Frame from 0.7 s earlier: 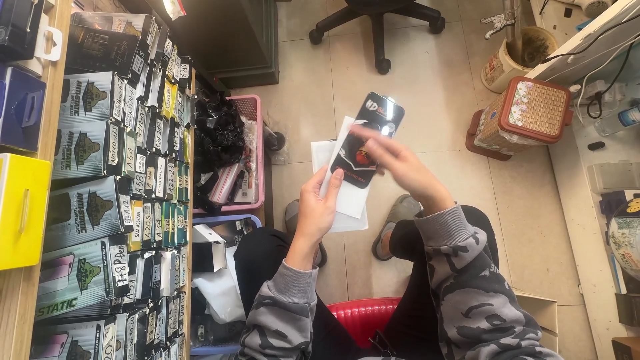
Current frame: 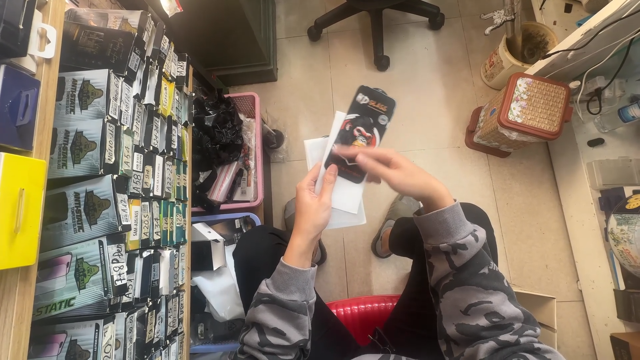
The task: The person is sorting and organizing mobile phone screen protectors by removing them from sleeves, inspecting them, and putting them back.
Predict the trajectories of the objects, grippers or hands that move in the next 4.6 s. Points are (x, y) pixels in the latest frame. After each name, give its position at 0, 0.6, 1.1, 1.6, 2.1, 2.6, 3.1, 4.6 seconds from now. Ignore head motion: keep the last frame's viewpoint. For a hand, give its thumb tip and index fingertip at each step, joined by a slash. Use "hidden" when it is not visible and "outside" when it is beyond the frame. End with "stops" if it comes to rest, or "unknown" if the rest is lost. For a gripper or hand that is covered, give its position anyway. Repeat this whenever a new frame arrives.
black HD Glass screen protector: (360, 134) (345, 129) (348, 129) (352, 131) (368, 143) (362, 136) (363, 137) (367, 133)
right hand: (359, 156)/(338, 147) (353, 162)/(331, 147) (375, 133)/(356, 121) (355, 153)/(337, 133) (389, 120)/(391, 89) (355, 158)/(335, 148) (360, 150)/(345, 130) (388, 121)/(400, 92)

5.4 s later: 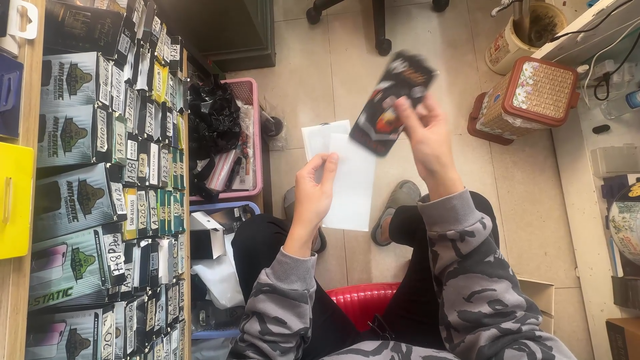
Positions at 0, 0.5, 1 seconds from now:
black HD Glass screen protector: (393, 103) (389, 100) (366, 126)
right hand: (397, 100)/(398, 84) (395, 98)/(401, 77) (363, 126)/(365, 102)

